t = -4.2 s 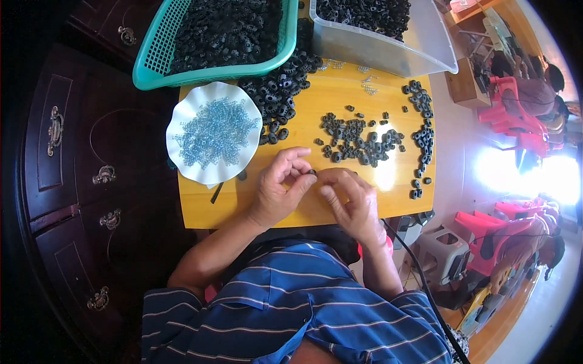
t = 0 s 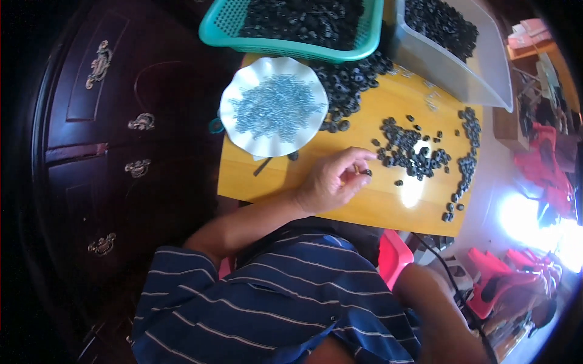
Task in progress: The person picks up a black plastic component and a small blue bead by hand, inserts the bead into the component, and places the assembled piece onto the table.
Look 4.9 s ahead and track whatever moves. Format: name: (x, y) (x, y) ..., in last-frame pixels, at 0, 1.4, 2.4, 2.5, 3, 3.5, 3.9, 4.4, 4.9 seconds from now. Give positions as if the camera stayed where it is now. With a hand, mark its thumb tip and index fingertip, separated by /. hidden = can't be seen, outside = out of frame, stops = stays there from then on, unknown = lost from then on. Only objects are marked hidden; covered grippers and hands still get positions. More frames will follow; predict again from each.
black oval plastic housing: (367, 173) (372, 181) (378, 181) (378, 181) (379, 181) (377, 185) (378, 182) (383, 178) (384, 180)
small black plastic plunger: (375, 142) (375, 142) (371, 165) (373, 171) (375, 179) (374, 183) hidden hidden hidden
left hand: (366, 179)/(373, 159) (369, 154)/(377, 142) (368, 162)/(370, 158) (369, 167)/(373, 164) (369, 176)/(373, 172) (369, 180)/(372, 179) (372, 179)/(375, 177) (379, 178)/(383, 163) (379, 186)/(393, 169)
right hand: outside (371, 186)/(376, 181) (382, 185)/(379, 175) (381, 185)/(380, 175) (384, 184)/(381, 179) (382, 186)/(379, 184) (381, 182)/(380, 182) (385, 182)/(383, 175) (389, 184)/(387, 177)

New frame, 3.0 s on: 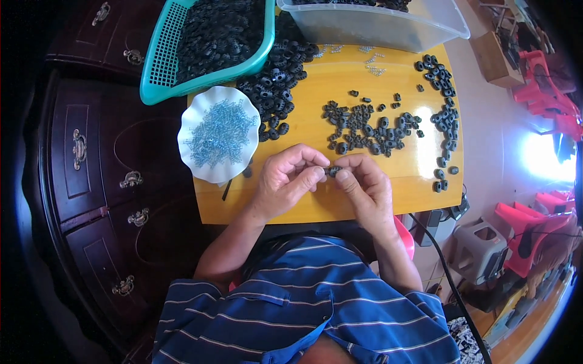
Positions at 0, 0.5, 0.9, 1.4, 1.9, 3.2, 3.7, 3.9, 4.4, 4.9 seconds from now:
black oval plastic housing: (334, 171) (332, 176) (335, 172) (336, 167) (337, 168) (331, 174) (333, 171) (335, 167) (342, 163) (260, 130)
left hand: (319, 170)/(324, 164) (322, 173)/(324, 171) (326, 171)/(328, 168) (329, 168)/(329, 151) (336, 176)/(338, 154) (330, 175)/(336, 162) (331, 175)/(336, 157) (332, 176)/(332, 148) (324, 177)/(328, 169) (323, 176)/(325, 165)
right hand: (339, 172)/(337, 167) (338, 175)/(336, 173) (339, 171)/(338, 171) (340, 171)/(337, 164) (345, 171)/(342, 164) (336, 174)/(331, 170) (336, 174)/(331, 170) (336, 172)/(333, 169) (343, 167)/(343, 165) (266, 136)/(272, 131)

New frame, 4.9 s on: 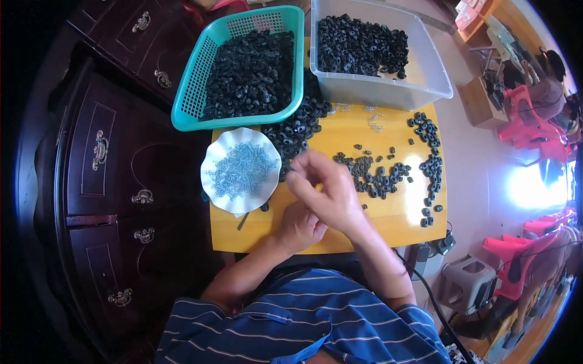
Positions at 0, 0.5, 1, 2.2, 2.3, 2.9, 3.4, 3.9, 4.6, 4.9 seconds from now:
black oval plastic housing: (288, 171) (285, 122) hidden hidden hidden hidden hidden hidden hidden hidden
black oval plastic housing: hidden hidden hidden (369, 192) (371, 192) (386, 191) (384, 190) stops
small metal spring: hidden hidden hidden hidden hidden hidden hidden hidden (366, 176) (374, 187)
left hand: (328, 215)/(332, 205) (334, 216)/(337, 208) (332, 214)/(335, 205) (364, 195)/(373, 184) (368, 196)/(378, 184) (360, 146)/(365, 128) (340, 121)/(339, 109) (341, 119)/(339, 116) (359, 176)/(360, 172) (369, 189)/(371, 184)
right hand: (293, 176)/(297, 173) (290, 127)/(291, 117) (368, 170)/(368, 163) (384, 189)/(373, 184) (385, 190)/(373, 184) (391, 192)/(385, 182) (387, 192)/(382, 183) unknown

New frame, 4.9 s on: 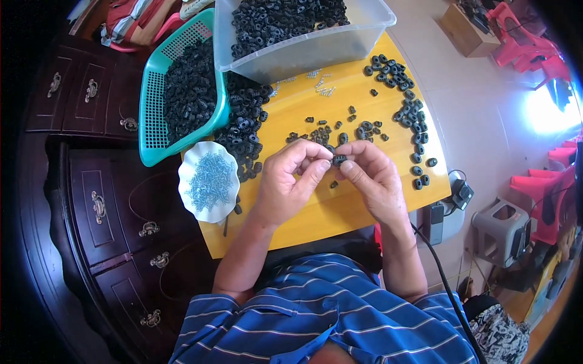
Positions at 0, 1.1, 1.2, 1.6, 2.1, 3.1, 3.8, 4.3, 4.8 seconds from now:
black oval plastic housing: (339, 160) (331, 176) (330, 177) (330, 178) (326, 173) (311, 210) (299, 242) (294, 254) (290, 249)
small black plastic plunger: (310, 119) (310, 119) (310, 119) (311, 118) hidden hidden (289, 251) (289, 260) hidden
left hand: (325, 165)/(325, 158) (303, 142)/(301, 129) (301, 131)/(299, 117) (310, 122)/(309, 114) (291, 130)/(294, 124) (293, 215)/(293, 213) (286, 248)/(286, 244) (286, 257)/(286, 255) (285, 256)/(282, 247)
right hand: (344, 165)/(338, 153) (335, 179)/(327, 170) (335, 178)/(328, 169) (334, 179)/(328, 171) (331, 176)/(324, 167) (317, 211)/(312, 205) (304, 242)/(296, 236) (299, 254)/(294, 248) (296, 246)/(291, 241)

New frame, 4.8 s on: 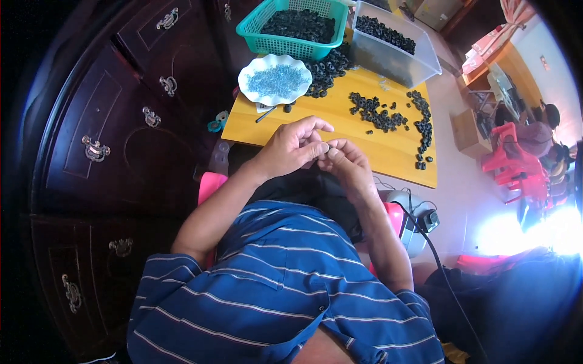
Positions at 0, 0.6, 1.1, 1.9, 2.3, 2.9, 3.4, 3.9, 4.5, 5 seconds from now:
black oval plastic housing: (329, 147) (325, 145) (324, 147) (316, 148) hidden hidden hidden hidden hidden hidden
left hand: (327, 146)/(329, 138) (321, 150)/(324, 135) (321, 152)/(322, 141) (321, 152)/(324, 135) (318, 161)/(318, 155) (314, 163)/(314, 158) (311, 173)/(311, 164) stops
right hand: (332, 150)/(328, 147) (334, 149)/(329, 147) (336, 146)/(326, 144) (325, 143)/(319, 146) (332, 51)/(329, 60) (362, 67)/(364, 63) (358, 85)/(362, 83) (370, 91)/(370, 89) (374, 93)/(375, 90) (360, 88)/(363, 84)

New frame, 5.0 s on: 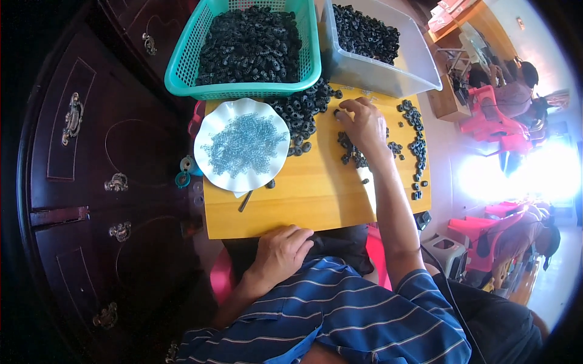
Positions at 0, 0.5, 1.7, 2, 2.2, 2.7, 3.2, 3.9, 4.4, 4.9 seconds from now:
black oval plastic housing: (337, 113) (340, 107) (303, 221) (304, 216) (304, 215) (302, 216) (301, 216) (315, 223) (310, 223) (305, 216)
left hand: (311, 243)/(309, 235) (310, 242)/(309, 233) (300, 219)/(300, 211) (301, 214)/(301, 208) (302, 213)/(302, 207) (300, 216)/(299, 211) (298, 214)/(300, 207) (310, 220)/(313, 211) (310, 220)/(306, 213) (302, 215)/(303, 206)
right hand: (343, 113)/(345, 106) (341, 111)/(344, 109) (374, 173)/(375, 165) (366, 162)/(366, 159) (362, 134)/(361, 132) (332, 100)/(331, 91) (345, 102)/(348, 100) (322, 214)/(319, 209) (318, 217)/(315, 214) (380, 196)/(376, 189)

